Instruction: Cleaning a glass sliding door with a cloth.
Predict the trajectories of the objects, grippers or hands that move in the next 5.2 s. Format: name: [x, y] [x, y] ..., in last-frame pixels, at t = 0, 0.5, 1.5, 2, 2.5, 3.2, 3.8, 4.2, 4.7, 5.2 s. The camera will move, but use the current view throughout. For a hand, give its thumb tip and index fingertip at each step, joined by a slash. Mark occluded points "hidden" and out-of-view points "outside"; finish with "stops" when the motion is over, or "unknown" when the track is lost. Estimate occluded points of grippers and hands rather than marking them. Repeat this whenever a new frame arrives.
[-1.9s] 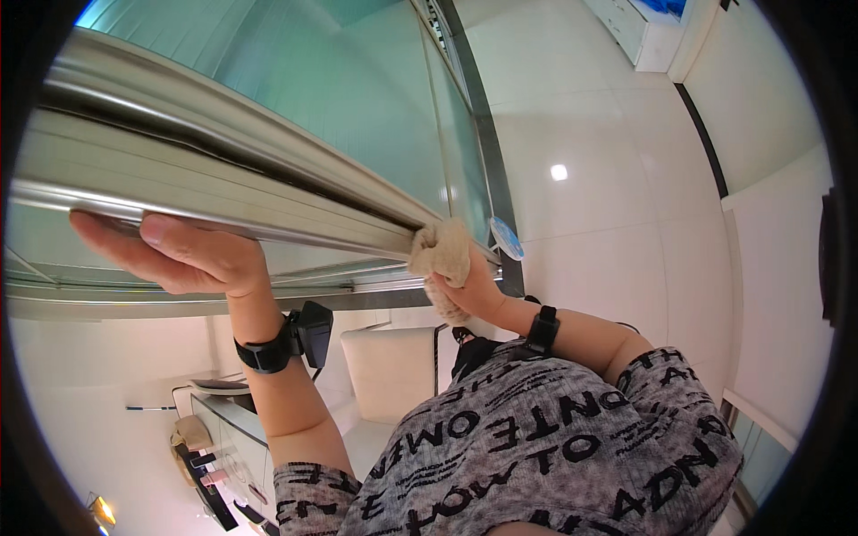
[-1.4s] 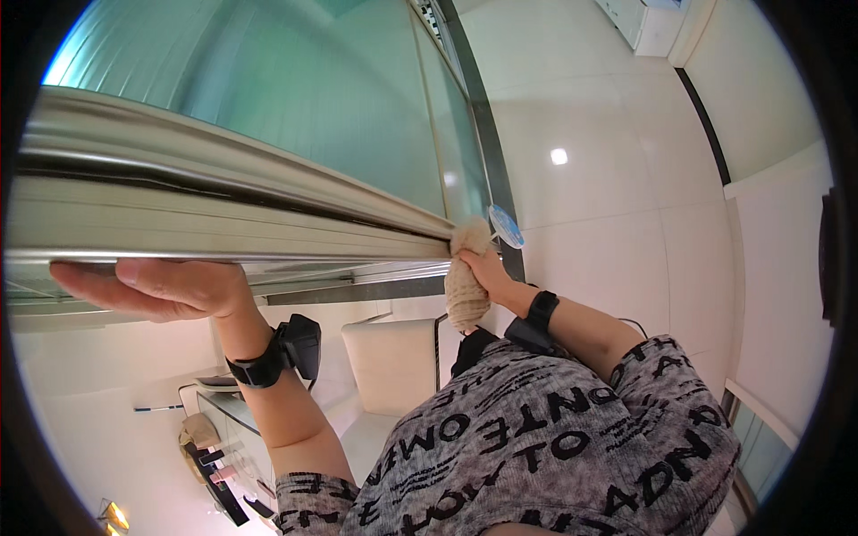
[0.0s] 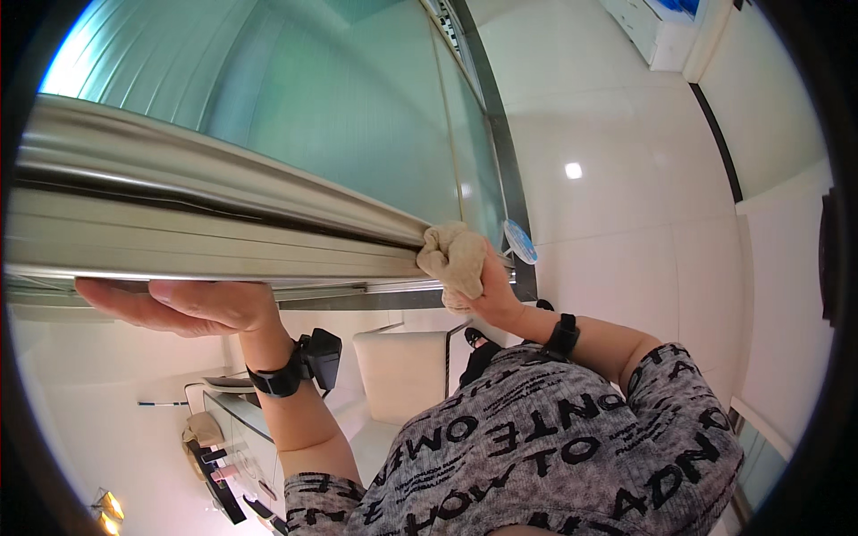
beige cleaning cloth: [453, 259] [435, 239] hidden hidden hidden [144, 390] [177, 406] hidden [32, 251] hidden
left hand: [156, 284]/[80, 272] [167, 281]/[85, 279] [209, 243]/[133, 229] [214, 228]/[139, 219] [234, 219]/[190, 197] [250, 443]/[164, 341] [253, 385]/[189, 334] unknown
right hand: [458, 277]/[462, 237] [430, 262]/[424, 236] unknown

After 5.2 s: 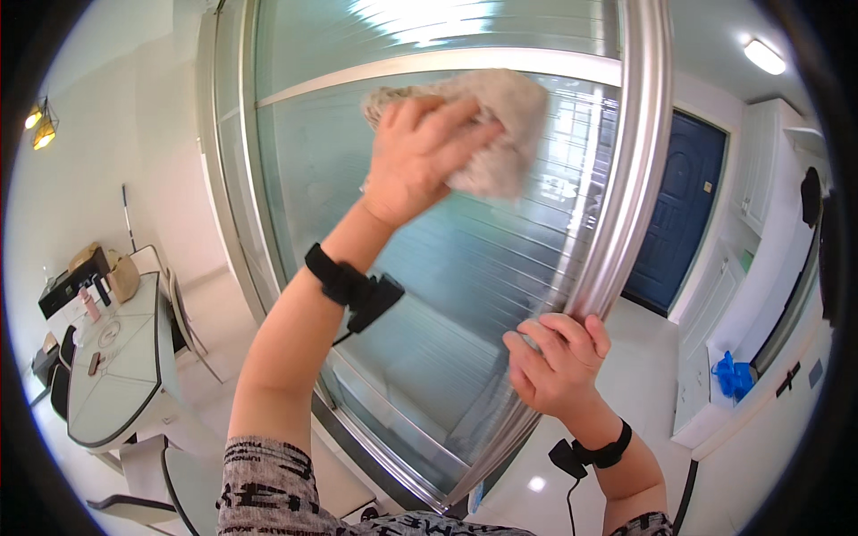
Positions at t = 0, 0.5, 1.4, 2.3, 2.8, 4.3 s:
beige cleaning cloth: [480, 127] [465, 100] [258, 141] [460, 133] [466, 266] [315, 239]
left hand: [455, 150]/[494, 124] [461, 124]/[491, 97] [264, 151]/[260, 136] [454, 180]/[445, 139] [463, 304]/[481, 301] [320, 260]/[319, 240]
right hand: [525, 355]/[520, 342] [525, 363]/[522, 351] [544, 378]/[552, 373] [520, 372]/[515, 363] [522, 377]/[524, 367] [537, 383]/[536, 371]

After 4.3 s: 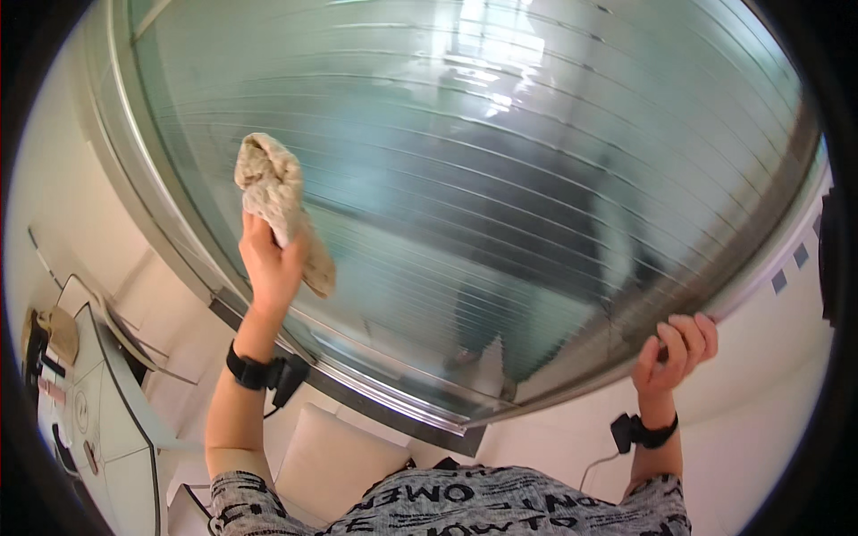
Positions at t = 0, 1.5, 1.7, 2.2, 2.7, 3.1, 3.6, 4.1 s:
beige cleaning cloth: [277, 198] [246, 208] [220, 205] [224, 248] [302, 285] [493, 335] [537, 393] [534, 299]
left hand: [296, 229]/[284, 198] [255, 228]/[239, 206] [231, 216]/[213, 196] [241, 261]/[230, 248] [323, 304]/[306, 284] [498, 363]/[498, 337] [533, 413]/[537, 401] [524, 321]/[523, 291]
right hand: [659, 337]/[663, 328] [648, 351]/[651, 324] [655, 343]/[658, 320] [655, 337]/[658, 321] [651, 347]/[642, 337] [638, 353]/[629, 344] [625, 351]/[616, 343] [618, 346]/[609, 339]

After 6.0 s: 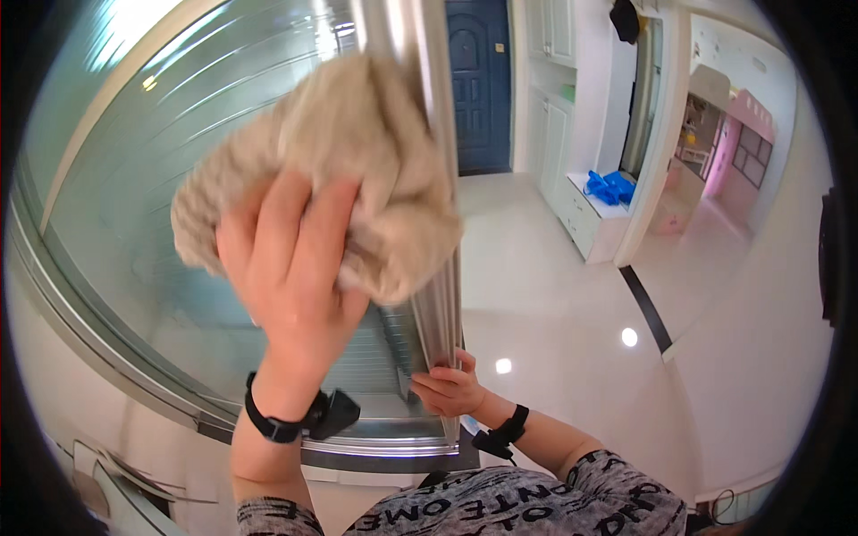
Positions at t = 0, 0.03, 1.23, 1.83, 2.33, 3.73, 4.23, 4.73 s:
beige cleaning cloth: [335, 174] [340, 200] [442, 447] [435, 469] [423, 490] [408, 424] [354, 374] [356, 426]
left hand: [353, 238]/[343, 182] [361, 263]/[353, 212] [448, 457]/[437, 443] [439, 470]/[426, 456] [418, 490]/[417, 478] [418, 429]/[394, 421] [377, 390]/[339, 379] [367, 422]/[339, 416]
right hand: [425, 393]/[416, 385] [427, 395]/[417, 386] [455, 455]/[447, 443] [446, 449]/[432, 456] [425, 471]/[429, 482] [426, 372]/[411, 361] [416, 373]/[404, 369] [418, 376]/[411, 374]

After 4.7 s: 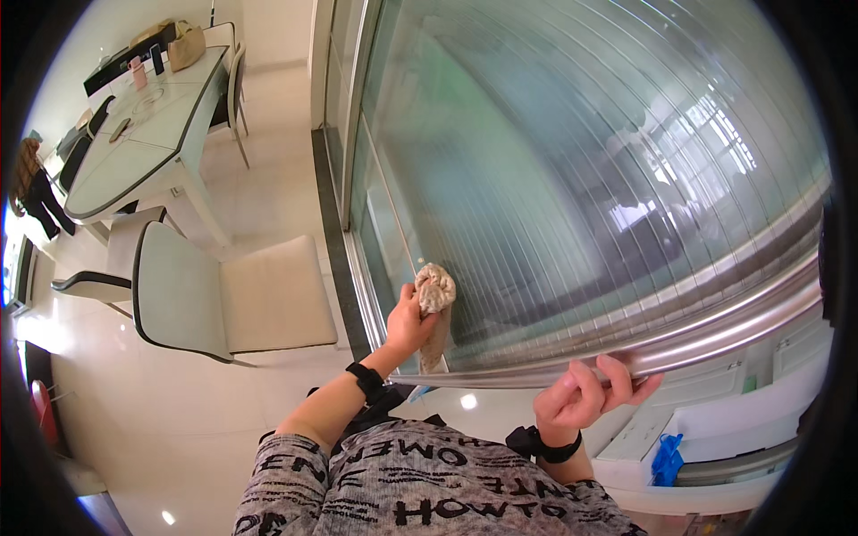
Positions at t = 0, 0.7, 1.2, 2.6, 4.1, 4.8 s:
beige cleaning cloth: [433, 301] [432, 229] [505, 183] [376, 73] [485, 332] [560, 332]
left hand: [441, 312]/[439, 280] [445, 244]/[440, 214] [499, 203]/[504, 177] [379, 86]/[376, 68] [468, 344]/[483, 315] [545, 372]/[572, 331]
right hand: [581, 375]/[578, 365] [576, 384]/[569, 378] [583, 382]/[576, 377] [630, 321]/[653, 341] [560, 380]/[576, 355] [540, 401]/[580, 384]

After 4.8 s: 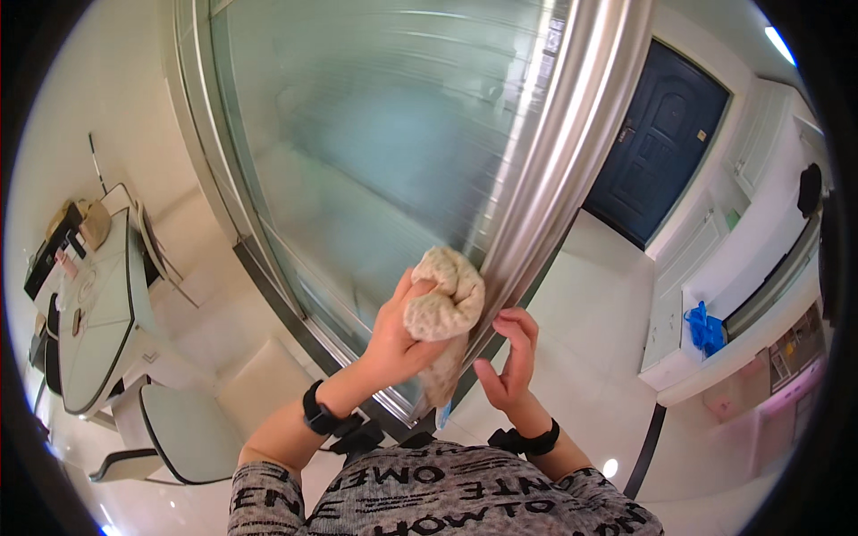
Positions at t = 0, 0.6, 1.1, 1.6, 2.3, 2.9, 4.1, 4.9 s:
beige cleaning cloth: [445, 301] [568, 401] [627, 290] [659, 86] [682, 8] [542, 194] [508, 345] [440, 420]
left hand: [456, 337]/[452, 296] [552, 402]/[584, 340] [521, 310]/[503, 253] [493, 308]/[498, 265] [478, 302]/[493, 278] [449, 315]/[445, 276] [559, 238]/[594, 198] [539, 245]/[566, 235]
right hand: [481, 361]/[500, 330] [512, 403]/[522, 354] [582, 301]/[613, 273] [627, 82]/[653, 70] [641, 3]/outside [545, 223]/[566, 164] [502, 355]/[513, 324] [436, 402]/[433, 400]

